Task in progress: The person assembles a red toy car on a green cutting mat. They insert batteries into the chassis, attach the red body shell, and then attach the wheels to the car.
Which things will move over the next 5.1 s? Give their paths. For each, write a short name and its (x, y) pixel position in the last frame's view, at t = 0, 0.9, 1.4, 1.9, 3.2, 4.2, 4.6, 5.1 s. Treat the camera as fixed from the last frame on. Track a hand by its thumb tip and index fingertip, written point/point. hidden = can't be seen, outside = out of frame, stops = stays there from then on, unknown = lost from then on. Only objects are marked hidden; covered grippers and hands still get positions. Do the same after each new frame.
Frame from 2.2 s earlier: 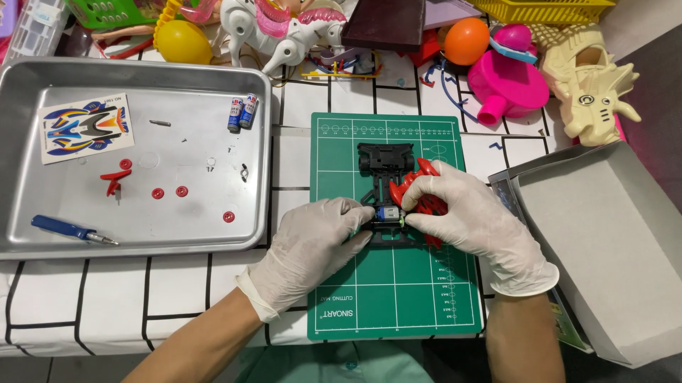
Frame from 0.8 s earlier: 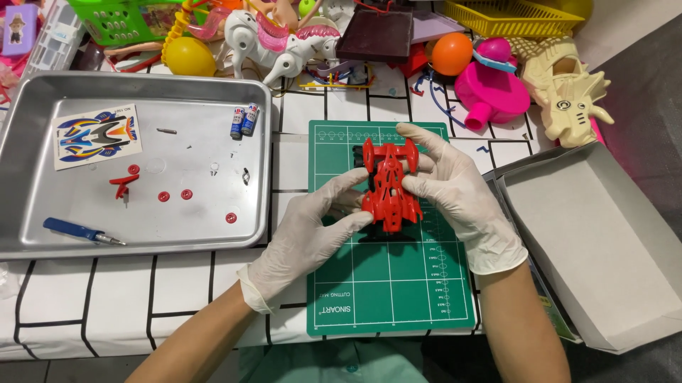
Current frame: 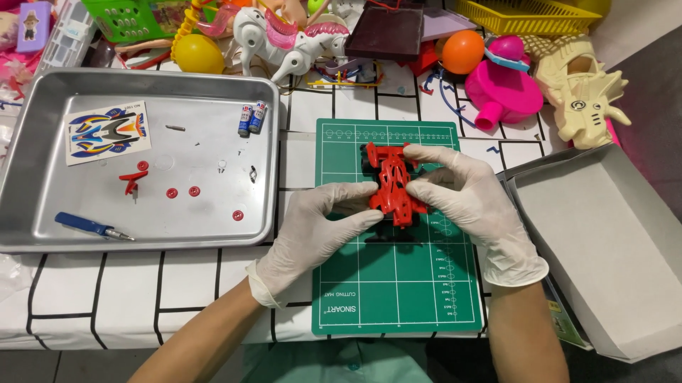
red car body shell: (392, 185) (392, 185) (390, 181) (388, 181) (391, 191) (385, 187) (365, 191) (363, 191)
black car chassis: (388, 197) (388, 197) (380, 192) (378, 191) (381, 197) (380, 178) (366, 184) (345, 198)
left hand: (382, 217)/(378, 185) (378, 210)/(376, 185) (372, 218)/(367, 176) (376, 239)/(369, 173) (375, 252)/(375, 182) (375, 234)/(364, 152) (354, 178)/(386, 164) (300, 145)/(373, 146)
right hand: (408, 195)/(408, 152) (403, 224)/(398, 163) (401, 221)/(395, 159) (395, 223)/(392, 160) (399, 235)/(396, 181) (395, 232)/(404, 192) (386, 233)/(375, 179) (396, 239)/(392, 197)

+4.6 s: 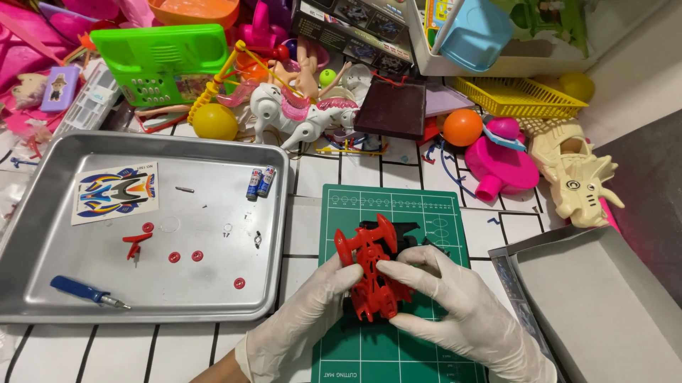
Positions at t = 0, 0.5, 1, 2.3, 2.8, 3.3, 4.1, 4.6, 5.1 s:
red car body shell: (371, 270) (369, 272) (375, 276) (369, 281) (363, 278) (355, 272) (356, 252) (351, 254) (337, 242)
black car chassis: (374, 270) (356, 286) (346, 281) (350, 285) (343, 283) (341, 282) (354, 261) (351, 264) (337, 252)
left hand: (362, 265)/(391, 241) (311, 230)/(379, 225) (315, 235)/(362, 234) (326, 233)/(366, 241) (320, 233)/(350, 249) (310, 232)/(345, 246) (369, 278)/(350, 223) (370, 275)/(349, 236) (359, 261)/(338, 220)
right hand: (391, 315)/(381, 261) (401, 325)/(399, 282) (400, 327)/(403, 294) (401, 321)/(379, 276) (398, 313)/(375, 277) (380, 301)/(367, 276) (374, 292)/(365, 255) (371, 296)/(360, 259) (439, 259)/(431, 240)

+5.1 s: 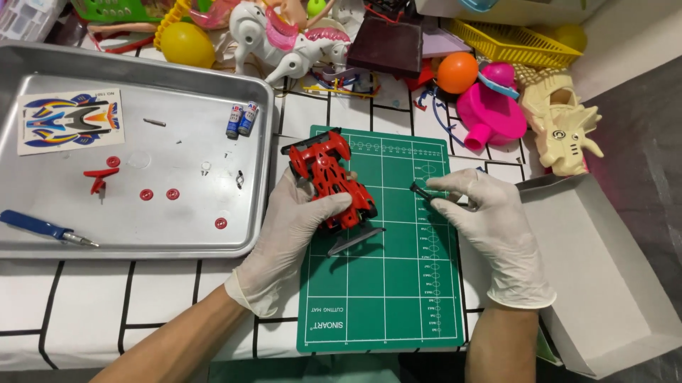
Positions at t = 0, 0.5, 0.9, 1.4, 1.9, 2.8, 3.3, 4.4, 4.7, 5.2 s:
red car body shell: (331, 180) (333, 182) (337, 181) (352, 179) (359, 187) (364, 174) (376, 182) (388, 187) stops
black car chassis: (331, 190) (332, 193) (336, 194) (350, 191) (354, 198) (350, 202) (347, 192) (357, 195) (362, 195) (359, 206)
black plastic retaining clip: (422, 193) (421, 190) (418, 190) (409, 195) (396, 223) hidden hidden hidden hidden hidden
left hand: (355, 198)/(331, 159) (352, 200)/(341, 170) (352, 197)/(344, 163) (333, 224)/(338, 170) (346, 227)/(354, 162) (357, 213)/(350, 165) (373, 228)/(354, 154) (359, 237)/(349, 149) (366, 226)/(353, 148) (351, 189)/(361, 158)
right hand: (430, 204)/(424, 184) (419, 207)/(415, 180) (417, 208)/(413, 180) (427, 203)/(412, 202) (408, 233)/(402, 224) (388, 210)/(399, 192) (376, 214)/(392, 198) (387, 211)/(400, 187) (388, 217)/(402, 191) (380, 208)/(395, 183)

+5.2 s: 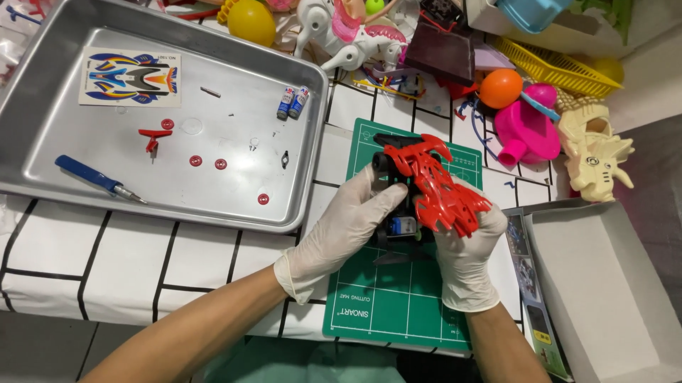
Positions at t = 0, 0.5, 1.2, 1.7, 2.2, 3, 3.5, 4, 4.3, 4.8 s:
red car body shell: (437, 186) (421, 181) (402, 176) (388, 177) (386, 175) (389, 178) (393, 181) (397, 184) (393, 175) (387, 176)
black car chassis: (402, 202) (395, 202) (381, 193) (384, 189) (383, 186) (385, 185) (390, 185) (394, 188) (390, 179) (384, 185)
left hand: (411, 182)/(419, 154) (412, 182)/(412, 160) (384, 176)/(392, 160) (408, 190)/(396, 171) (406, 184)/(393, 166) (410, 188)/(403, 167) (406, 190)/(408, 158) (410, 194)/(413, 157) (401, 185)/(407, 146) (406, 187)/(398, 164)
right hand: (416, 208)/(433, 186) (418, 203)/(436, 180) (457, 188)/(450, 167) (416, 212)/(419, 186) (413, 213)/(414, 187) (391, 228)/(401, 194) (393, 224)/(408, 205) (395, 227)/(412, 211) (393, 226)/(416, 201) (394, 223)/(402, 199)

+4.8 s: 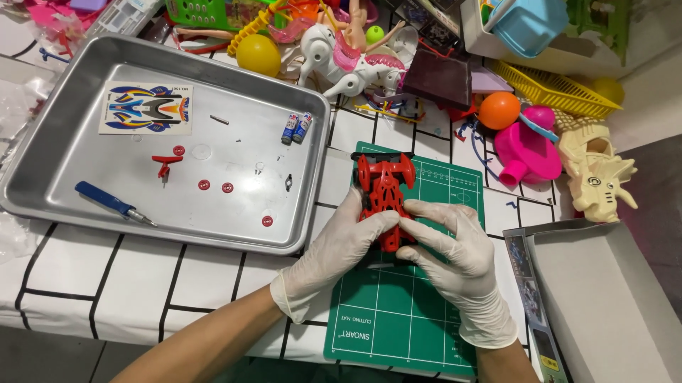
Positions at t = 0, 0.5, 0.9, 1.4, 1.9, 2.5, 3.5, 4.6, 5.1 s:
red car body shell: (385, 200) (379, 199) (376, 184) (374, 178) (365, 203) (368, 198) stops
black car chassis: (383, 209) (378, 205) (376, 192) (377, 168) (373, 207) (366, 202) stops
small black body latch: (288, 182) (288, 182) (288, 182) (344, 195) (432, 214) (401, 233) stops
left hand: (403, 212)/(396, 188) (401, 214)/(392, 192) (388, 209)/(385, 190) (380, 206)/(370, 182) (391, 202)/(378, 184) (389, 196)/(373, 183) (388, 200)/(364, 175) stops
right hand: (393, 246)/(399, 223) (393, 242)/(395, 216) (370, 217)/(358, 220) (292, 182)/(290, 179) (427, 217)/(435, 207) (405, 231)/(405, 233) (404, 232)/(406, 232) (402, 237)/(412, 228) (398, 237)/(411, 227)

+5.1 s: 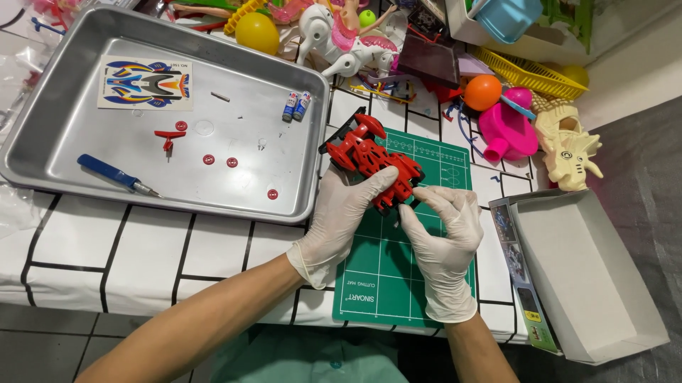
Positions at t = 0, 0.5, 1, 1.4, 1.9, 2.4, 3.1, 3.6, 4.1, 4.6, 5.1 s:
red car body shell: (372, 161) (374, 161) (388, 169) (411, 190) (408, 202) (406, 206) (411, 199) (411, 199) (406, 213) stops
black car chassis: (369, 169) (373, 170) (388, 178) (404, 197) (400, 210) (395, 212) (408, 233) (408, 233) (401, 227) (396, 216) (396, 217)
small red spoiler: (169, 137) (169, 137) (169, 137) (169, 137) (169, 137) (173, 138) (420, 224) (420, 243) (418, 241) (403, 242) (404, 243)
left hand: (397, 165)/(371, 147) (397, 166)/(371, 147) (406, 173)/(392, 160) (418, 193)/(396, 162) (392, 196)/(362, 158) (183, 144)/(170, 122) (421, 228)/(446, 223) (422, 235)/(438, 223) (399, 215)/(414, 202) (389, 240)/(401, 215) (387, 238)/(402, 215)
right hand: (402, 201)/(415, 190) (403, 205)/(424, 191) (450, 194)/(456, 182) (438, 199)/(446, 170) (413, 211)/(437, 170) (415, 210)/(427, 181) (437, 252)/(440, 234) (426, 251)/(431, 237) (416, 238)/(421, 234) (408, 234)/(405, 236) (404, 239)/(406, 230)

